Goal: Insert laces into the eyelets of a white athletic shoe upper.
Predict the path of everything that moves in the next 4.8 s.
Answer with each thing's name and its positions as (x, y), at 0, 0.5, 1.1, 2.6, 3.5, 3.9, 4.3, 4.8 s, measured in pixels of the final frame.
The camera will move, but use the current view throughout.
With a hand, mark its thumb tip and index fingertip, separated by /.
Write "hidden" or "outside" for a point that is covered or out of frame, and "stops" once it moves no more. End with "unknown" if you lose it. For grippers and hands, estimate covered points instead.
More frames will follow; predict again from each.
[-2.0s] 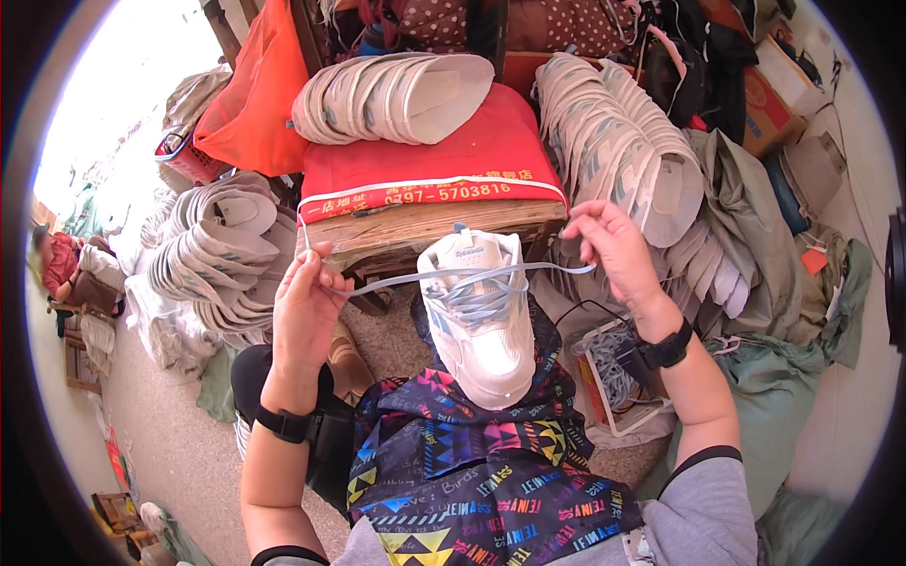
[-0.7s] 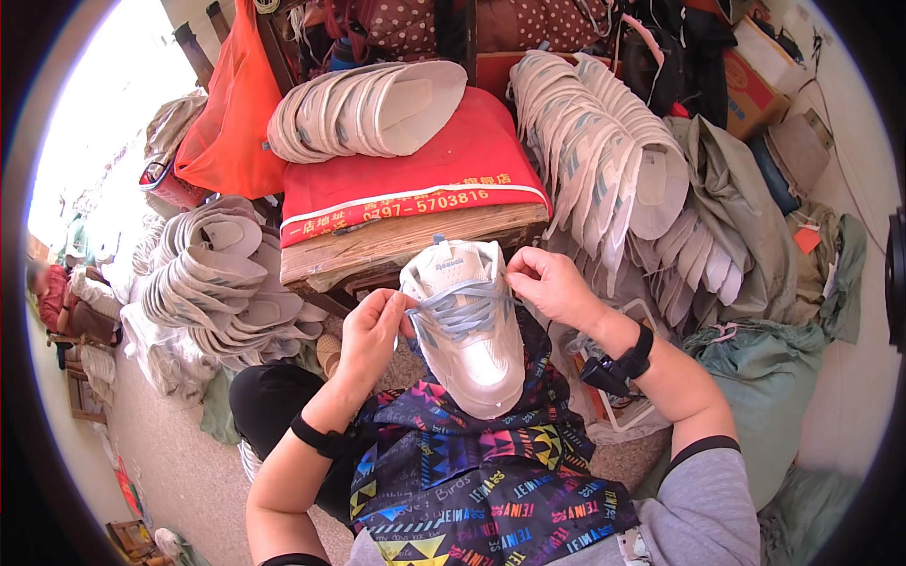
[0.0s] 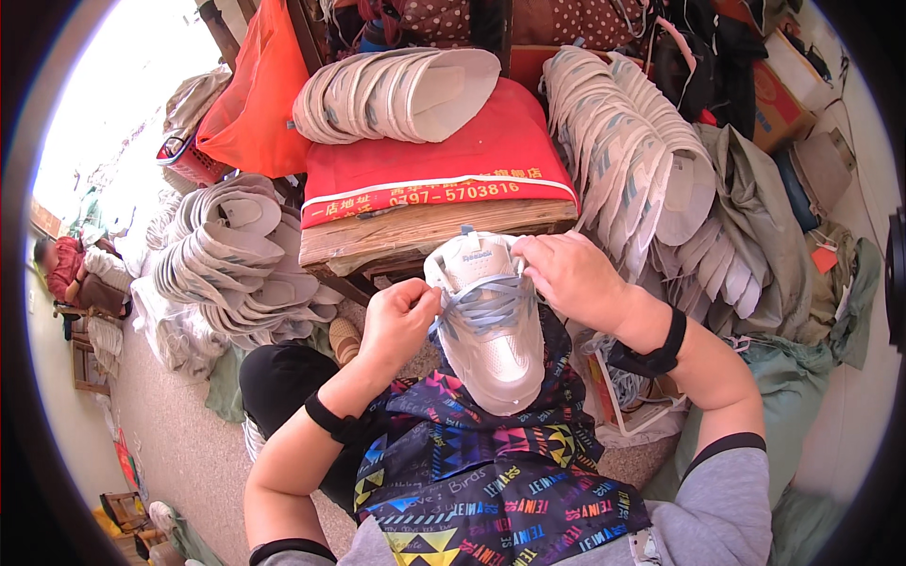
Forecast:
white athletic shoe upper: (487, 323) (489, 322) (496, 347) (489, 320) (488, 321) (490, 322) (491, 315) (506, 304)
light blue shoelace: (484, 301) (484, 301) (495, 308) (487, 297) (485, 299) (485, 300) (487, 287) (502, 316)
left hand: (436, 295)/(435, 309) (443, 297)/(440, 279) (511, 253)/(516, 255) (427, 289)/(420, 288) (445, 293)/(441, 280) (451, 277)/(443, 274) (460, 235)/(446, 228) (442, 282)/(428, 226)
right hand: (530, 271)/(523, 252) (529, 279)/(531, 261) (476, 228)/(484, 229) (537, 261)/(546, 261) (529, 268)/(523, 258) (510, 253)/(517, 248) (515, 191)/(510, 204) (540, 195)/(499, 215)

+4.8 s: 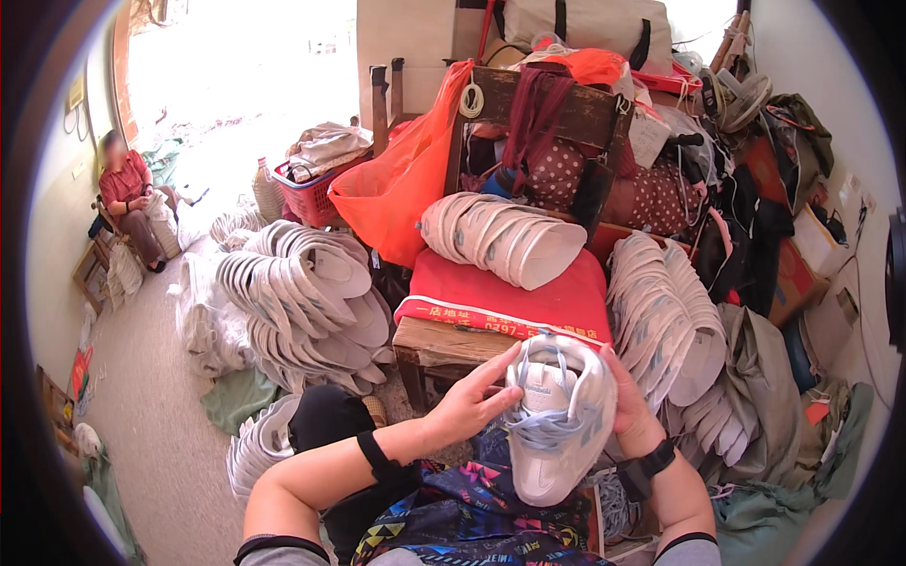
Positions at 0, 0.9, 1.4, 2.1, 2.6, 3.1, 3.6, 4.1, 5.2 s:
white athletic shoe upper: (558, 417) (577, 259) stops
white athletic shoe upper: hidden (328, 473) (332, 477) (424, 378) (526, 397) (522, 431) (517, 433) (515, 433) (565, 428)
left hand: (517, 391)/(515, 349) (300, 475)/(292, 472) (325, 484)/(319, 484) (381, 430)/(391, 415) (432, 430)/(435, 383) (517, 431)/(496, 365) (506, 426)/(495, 374) (505, 424)/(491, 371) (568, 457)/(577, 405)
right hand: (598, 348)/(565, 356) (561, 287)/(562, 264) (586, 318)/(579, 303) (451, 445)/(432, 418) (569, 396)/(542, 384) (576, 416)/(580, 404) (550, 418)/(551, 398) (607, 498)/(609, 496) (604, 441)/(602, 432)

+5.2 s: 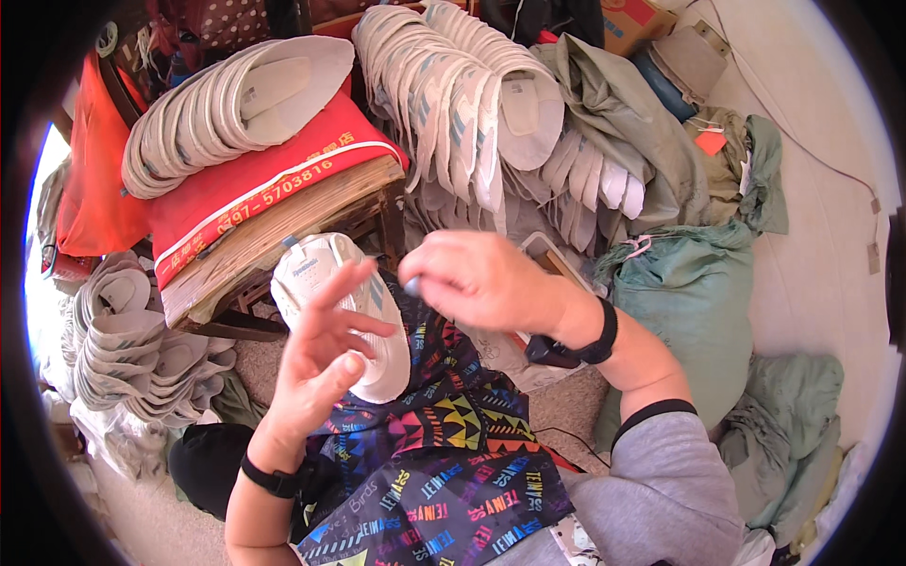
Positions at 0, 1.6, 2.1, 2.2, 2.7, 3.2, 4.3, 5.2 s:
light blue shoelace: hidden hidden (482, 240) (460, 303) (423, 303) (356, 289) (347, 335) (362, 328)
left hand: (363, 364)/(353, 263) (362, 393)/(365, 364) (375, 388)/(367, 319) (386, 397)/(389, 331) (278, 419)/(286, 430) (107, 416)/(120, 440) (343, 324)/(355, 338) (335, 329)/(338, 319)
right hand: (425, 285)/(413, 277) (522, 251)/(520, 251) (428, 337)/(416, 329) (416, 372)/(396, 367) (560, 202)/(559, 197) (583, 203)/(582, 201) (349, 323)/(337, 319) (367, 312)/(373, 301)

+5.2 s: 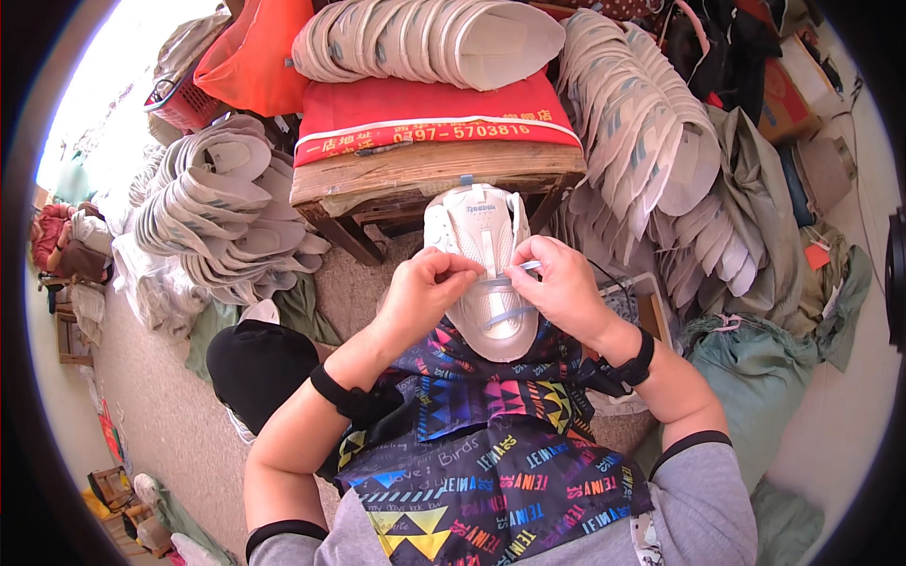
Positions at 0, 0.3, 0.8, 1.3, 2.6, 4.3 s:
left hand: (469, 277)/(474, 270) (476, 273)/(476, 269) (470, 278)/(469, 264) (472, 279)/(478, 266) (117, 370)/(110, 360) (465, 295)/(467, 309)
right hand: (510, 275)/(518, 267) (511, 273)/(509, 272) (504, 279)/(511, 271) (499, 273)/(500, 272) (748, 318)/(745, 305) (519, 282)/(522, 284)

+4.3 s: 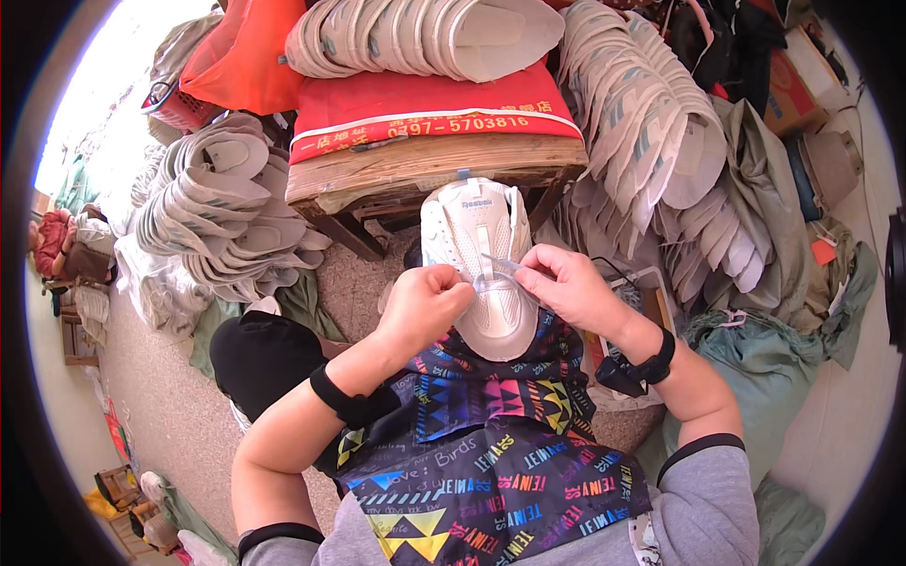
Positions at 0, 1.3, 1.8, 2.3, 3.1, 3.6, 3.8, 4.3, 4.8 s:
light blue shoelace: (491, 280) (485, 277) (482, 274) (498, 267) (473, 268) (492, 256) (481, 257) (480, 255) (525, 297)
left hand: (462, 287)/(465, 301) (448, 288)/(453, 273) (463, 270)/(457, 268) (494, 256)/(489, 250) (486, 240)/(489, 236) (473, 259)/(463, 257) (476, 244)/(469, 244) (444, 218)/(464, 214) (514, 323)/(532, 337)
right hand: (517, 273)/(521, 275) (510, 278)/(520, 276) (516, 272)/(506, 241) (527, 285)/(517, 253) (506, 267)/(516, 253) (502, 234)/(489, 231) (490, 242)/(474, 226) (506, 146)/(486, 122) unknown

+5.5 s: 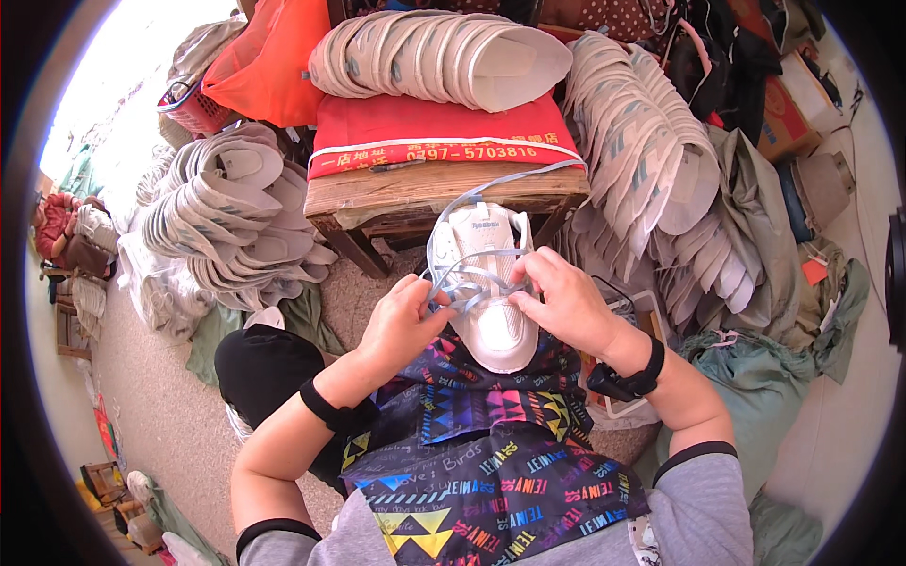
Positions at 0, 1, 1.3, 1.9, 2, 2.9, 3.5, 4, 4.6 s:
light blue shoelace: (470, 283) (482, 269) (490, 246) (493, 285) (496, 286) (490, 289) stops
left hand: (450, 314)/(435, 304) (414, 153)/(395, 215) outside/(289, 123) (207, 227)/(212, 222) (198, 242)/(203, 236) (412, 266)/(415, 267) (463, 300)/(458, 307) (461, 304)/(462, 311) (456, 294)/(451, 296)
right hand: (515, 293)/(524, 279) (515, 375)/(506, 359) (521, 363)/(508, 347) (662, 171)/(648, 163) (688, 178)/(677, 169) (566, 256)/(560, 245) (533, 283)/(534, 283) (529, 287)/(536, 291) (534, 287)/(534, 280)

